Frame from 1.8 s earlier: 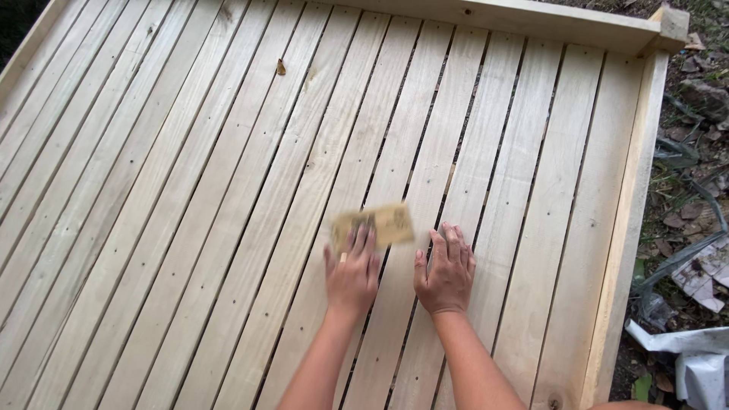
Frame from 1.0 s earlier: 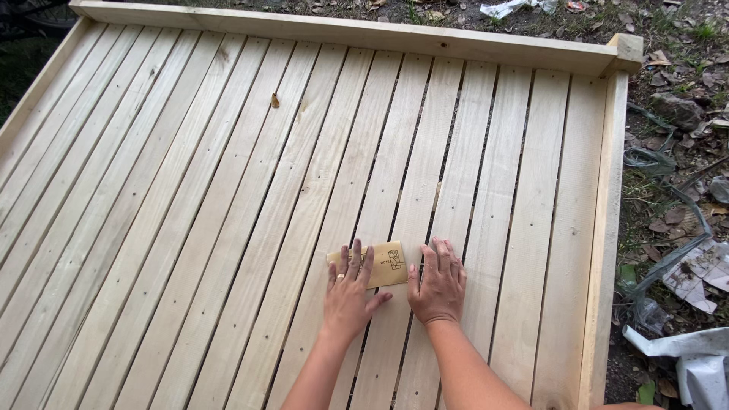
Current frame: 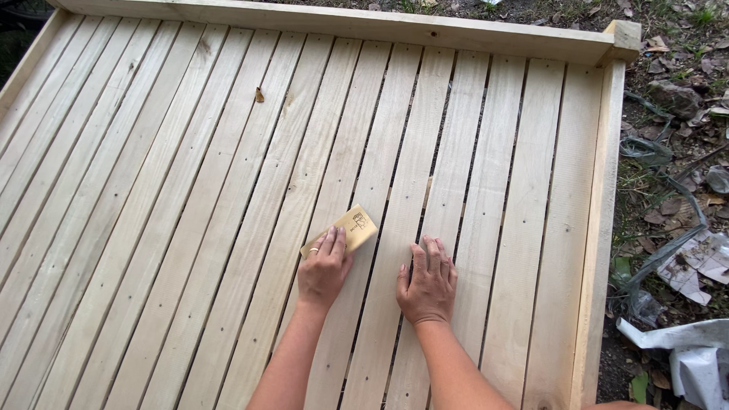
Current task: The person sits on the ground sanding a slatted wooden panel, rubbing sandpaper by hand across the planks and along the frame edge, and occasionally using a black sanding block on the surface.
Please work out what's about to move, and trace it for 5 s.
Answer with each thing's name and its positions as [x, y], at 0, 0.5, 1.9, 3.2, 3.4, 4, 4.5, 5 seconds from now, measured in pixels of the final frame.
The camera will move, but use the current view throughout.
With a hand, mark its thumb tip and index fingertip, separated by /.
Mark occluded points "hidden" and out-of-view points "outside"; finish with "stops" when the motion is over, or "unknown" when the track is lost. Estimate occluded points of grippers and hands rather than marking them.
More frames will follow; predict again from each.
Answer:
folded sandpaper sheet, tan back and black grit side: [341, 235] [323, 204] [351, 197] [345, 251] [332, 310] [360, 217] [347, 146] [351, 151]
left hand: [347, 252]/[338, 228] [329, 219]/[333, 225] [343, 217]/[344, 209] [327, 280]/[338, 257] [313, 345]/[323, 312] [341, 245]/[351, 226] [352, 167]/[350, 170] [355, 177]/[353, 182]

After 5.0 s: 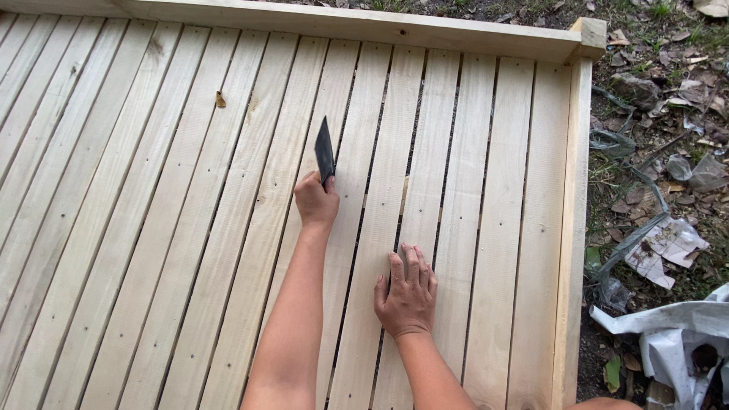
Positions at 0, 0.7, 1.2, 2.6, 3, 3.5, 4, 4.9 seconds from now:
folded sandpaper sheet, tan back and black grit side: [325, 154] [320, 154] [310, 172] [364, 303] [375, 203] [404, 229] [410, 154] [414, 171]
left hand: [330, 181]/[328, 186] [324, 183]/[319, 189] [323, 188]/[321, 179] [337, 315]/[340, 279] [362, 216]/[361, 197] [363, 225]/[350, 198] [337, 178]/[319, 155] [333, 187]/[317, 162]
right hand: [384, 279]/[393, 253] [380, 279]/[390, 254] [380, 280]/[390, 254] [390, 271]/[399, 247] [429, 260]/[440, 232] [398, 237]/[382, 218] [390, 166]/[388, 139] [400, 183]/[394, 153]

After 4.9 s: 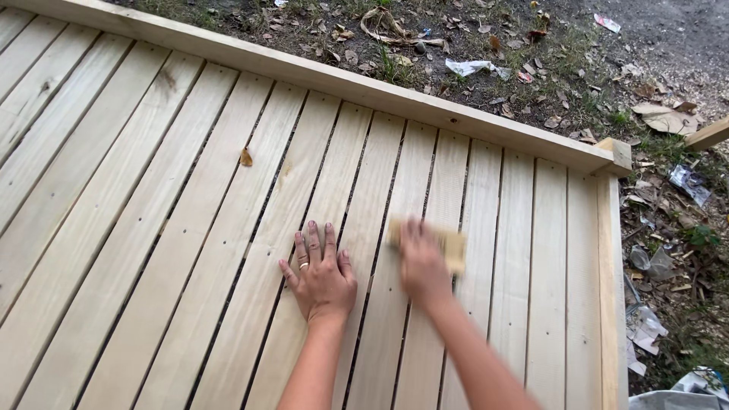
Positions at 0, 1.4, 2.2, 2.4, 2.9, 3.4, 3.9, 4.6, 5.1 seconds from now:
folded sandpaper sheet, tan back and black grit side: [428, 244] [405, 327] [414, 308] [428, 183] [428, 169] [427, 171] [430, 157] stops
left hand: [343, 254]/[327, 224] [339, 251]/[324, 222] [340, 252]/[324, 222] [340, 256]/[324, 226] [341, 259]/[325, 229] [352, 259]/[341, 221] stops
right hand: [412, 254]/[408, 222] [394, 345]/[380, 308] [401, 329]/[389, 291] [406, 187]/[403, 159] [404, 174]/[404, 152] [401, 171]/[402, 148] [399, 158]/[402, 136] [409, 154]/[400, 135] [406, 152]/[400, 142]

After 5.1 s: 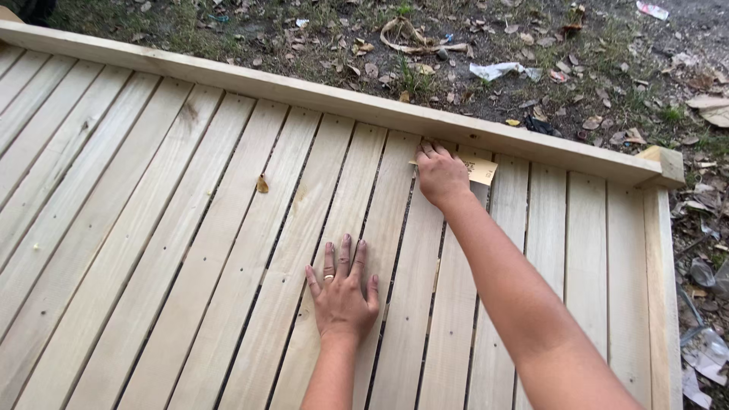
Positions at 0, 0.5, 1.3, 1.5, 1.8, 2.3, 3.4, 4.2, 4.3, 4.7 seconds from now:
folded sandpaper sheet, tan back and black grit side: [456, 169] [453, 192] [456, 180] [455, 188] [457, 169] [454, 168] [446, 160] [466, 184] [452, 199] [455, 186]
right hand: [427, 166]/[421, 155] [425, 183]/[418, 161] [424, 170]/[421, 161] [422, 182]/[418, 161] [418, 171]/[424, 152] [430, 184]/[470, 157] [438, 177]/[488, 167] [479, 183]/[482, 166] [463, 186]/[473, 162] [439, 193]/[446, 185]

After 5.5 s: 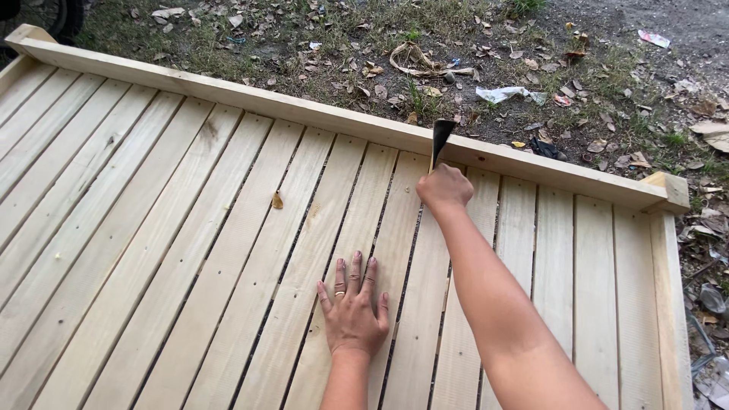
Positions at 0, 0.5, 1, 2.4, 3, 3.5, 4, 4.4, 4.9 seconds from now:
folded sandpaper sheet, tan back and black grit side: [440, 146] [450, 149] [453, 185] [426, 181] [433, 252] [457, 275] [453, 241] [457, 250] [495, 292]
right hand: [426, 177]/[435, 184] [430, 176]/[437, 182] [432, 195]/[444, 201] [423, 212]/[428, 222] [430, 268]/[446, 262] [449, 294]/[474, 266] [437, 244]/[462, 214] [441, 267]/[463, 221] [531, 277]/[489, 257]

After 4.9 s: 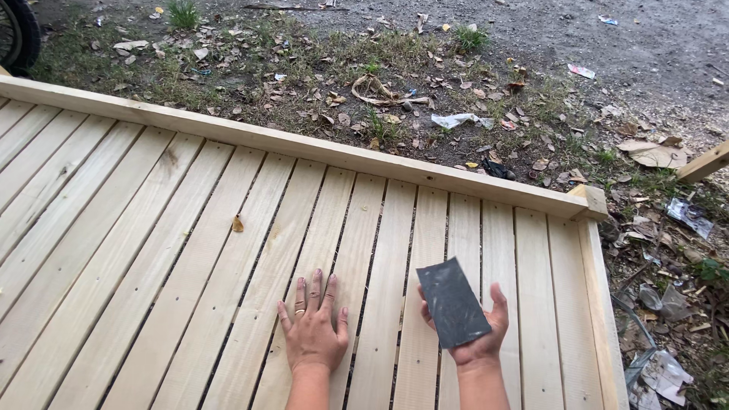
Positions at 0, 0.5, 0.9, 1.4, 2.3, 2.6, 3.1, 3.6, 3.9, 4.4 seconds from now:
folded sandpaper sheet, tan back and black grit side: [453, 302] [395, 308] [406, 298] [415, 198] [400, 228] outside [419, 246] [427, 263] [422, 248] outside
left hand: [342, 311]/[331, 276] [344, 309]/[332, 275] [344, 308]/[332, 274] [345, 311]/[334, 276] [336, 309]/[330, 274] [335, 308]/[327, 273] [335, 308]/[328, 274] [334, 308]/[327, 274] [335, 303]/[328, 269] [335, 344]/[332, 311]
right hand: [483, 284]/[447, 269] [413, 296]/[406, 282] [423, 316]/[407, 291] [403, 208]/[403, 190] [396, 241]/[391, 217] outside/[409, 402] [415, 265]/[413, 239] [425, 276]/[417, 250] [414, 257]/[412, 234] outside

